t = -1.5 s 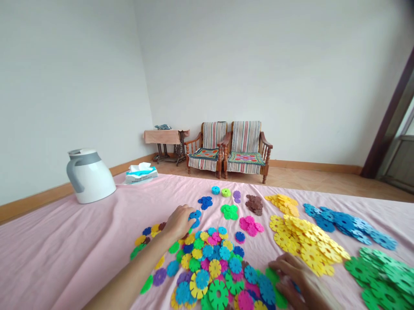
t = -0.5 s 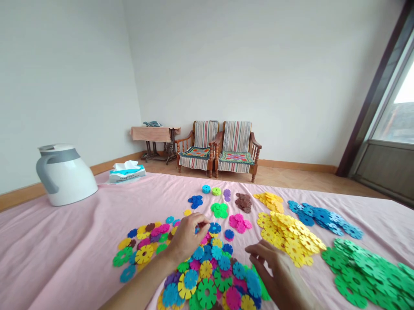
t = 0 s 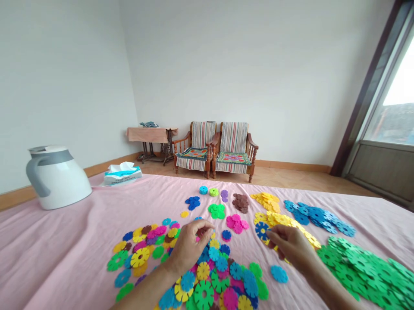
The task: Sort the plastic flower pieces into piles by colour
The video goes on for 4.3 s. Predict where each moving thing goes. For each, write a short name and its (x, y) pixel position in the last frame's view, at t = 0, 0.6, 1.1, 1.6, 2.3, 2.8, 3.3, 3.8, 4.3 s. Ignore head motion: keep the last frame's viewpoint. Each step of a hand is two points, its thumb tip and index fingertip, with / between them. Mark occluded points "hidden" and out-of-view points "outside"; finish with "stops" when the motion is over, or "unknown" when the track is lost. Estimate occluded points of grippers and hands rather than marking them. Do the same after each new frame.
large blue flower piece: hidden (200, 224) (199, 226) (215, 233) hidden hidden hidden hidden hidden
large blue flower piece: hidden hidden hidden hidden hidden (189, 235) (192, 238) (193, 241) (212, 242)
left hand: (214, 230)/(217, 232) (196, 219)/(199, 219) (200, 230)/(206, 220) (213, 234)/(218, 224) (202, 219)/(203, 215) (183, 220)/(185, 221) (187, 235)/(189, 235) (192, 242)/(192, 237) (205, 243)/(207, 236)
right hand: (266, 231)/(270, 242) (261, 232)/(265, 246) (254, 243)/(257, 257) (243, 252)/(239, 255) (294, 214)/(293, 221) (256, 243)/(256, 253) (254, 247)/(255, 259) (254, 247)/(254, 260) (241, 252)/(237, 258)

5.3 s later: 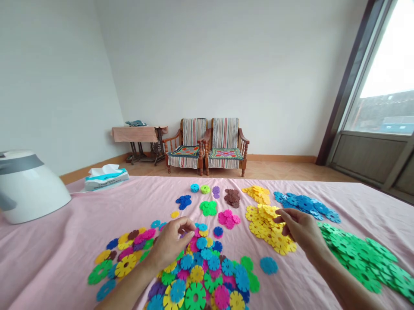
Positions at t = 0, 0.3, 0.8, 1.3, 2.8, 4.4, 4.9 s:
left hand: (194, 232)/(195, 233) (188, 232)/(190, 234) (185, 230)/(188, 232) (185, 229)/(188, 232) (180, 230)/(183, 233) stops
right hand: (277, 211)/(276, 215) (243, 234)/(245, 243) (197, 268)/(192, 271) (213, 253)/(205, 258) (218, 297)/(214, 292) unknown

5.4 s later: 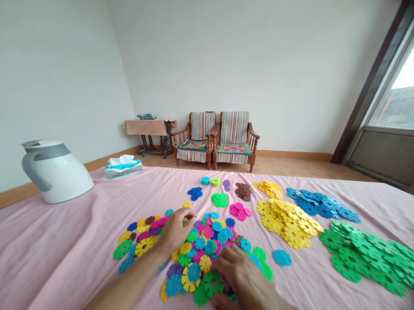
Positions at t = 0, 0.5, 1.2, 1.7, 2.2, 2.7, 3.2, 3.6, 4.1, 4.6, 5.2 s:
large green flower piece: (213, 283) (269, 254) (321, 227) hidden hidden hidden hidden hidden hidden hidden hidden
large blue flower piece: hidden hidden hidden hidden (220, 256) (216, 254) (222, 254) (225, 238) (219, 241) (216, 233) (303, 202)
left hand: (194, 217)/(197, 220) (194, 219)/(198, 221) (194, 217)/(197, 221) (195, 217)/(197, 221) (194, 217)/(197, 221) (192, 215)/(194, 217) (192, 215)/(194, 218) (215, 240)/(216, 223) (223, 257)/(226, 231) (215, 225)/(222, 241) (206, 215)/(207, 222)
right hand: (216, 296)/(213, 278) (225, 264)/(222, 276) (327, 223)/(332, 238) (353, 220)/(354, 229) (228, 263)/(223, 261) (223, 261)/(219, 257) (231, 262)/(225, 248) (231, 238)/(233, 238) (224, 235)/(227, 240) (222, 233)/(224, 244) (300, 197)/(300, 201)

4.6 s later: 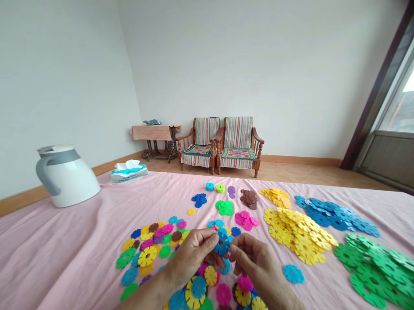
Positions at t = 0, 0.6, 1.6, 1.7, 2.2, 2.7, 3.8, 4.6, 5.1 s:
large blue flower piece: (222, 244) (314, 212) hidden hidden hidden hidden hidden hidden hidden
large green flower piece: (125, 257) (125, 257) (125, 257) (125, 257) (125, 257) (125, 257) (125, 257) (128, 253) (165, 236)
left hand: (221, 236)/(229, 253) (211, 224)/(212, 231) (187, 210)/(190, 212) (186, 210)/(189, 213) (187, 215)/(188, 220) (192, 222)/(194, 225) (155, 220)/(157, 218) (132, 255)/(130, 252) (166, 241)/(169, 233)
right hand: (228, 244)/(230, 257) (310, 207)/(311, 210) (247, 251)/(246, 261) (245, 258)/(243, 263) outside/(174, 292) outside/(213, 281) (250, 277)/(244, 270) (250, 276)/(244, 273) (249, 276)/(243, 276)

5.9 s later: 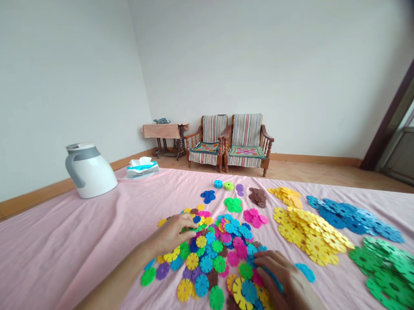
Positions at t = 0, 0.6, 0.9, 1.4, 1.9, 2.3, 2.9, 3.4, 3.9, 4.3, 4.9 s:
large green flower piece: (194, 229) (213, 229) (252, 262) hidden hidden hidden hidden hidden hidden hidden hidden
light blue flower piece: (305, 273) (305, 273) (305, 273) (305, 273) (305, 273) (305, 273) (302, 269) (298, 281) (299, 282) (300, 284) (301, 286)
small bright green flower piece: hidden hidden hidden (278, 265) (278, 265) (278, 265) (278, 265) (278, 265) (278, 265) (282, 266) (284, 256)
left hand: (197, 233)/(199, 235) (213, 231)/(215, 228) (251, 268)/(257, 252) (203, 218)/(206, 215) (216, 230)/(218, 230) outside/(251, 281) (231, 245)/(235, 240) (246, 252)/(243, 224) (235, 241)/(230, 242) (241, 242)/(246, 237) (239, 245)/(260, 244)
right hand: (257, 270)/(252, 271) (259, 265)/(251, 262) (256, 263)/(256, 275) unknown

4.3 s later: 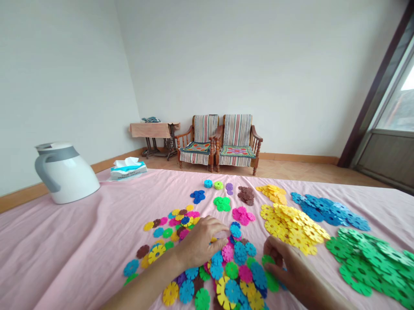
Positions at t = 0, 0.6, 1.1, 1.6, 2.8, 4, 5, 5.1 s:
small bright green flower piece: (268, 261) (269, 251) (245, 223) (225, 203) (220, 204) hidden hidden hidden
small purple flower piece: hidden hidden hidden hidden (201, 228) (204, 228) (229, 187) hidden
left hand: (229, 241)/(234, 236) (227, 244)/(247, 241) (197, 219)/(205, 217) (193, 217)/(201, 216) (187, 214)/(194, 214) (185, 212)/(191, 212) stops
right hand: (269, 264)/(268, 262) (270, 250)/(273, 256) (244, 219)/(247, 223) (227, 201)/(227, 203) (228, 207)/(224, 207) (211, 229)/(204, 229) (231, 187)/(234, 185) unknown

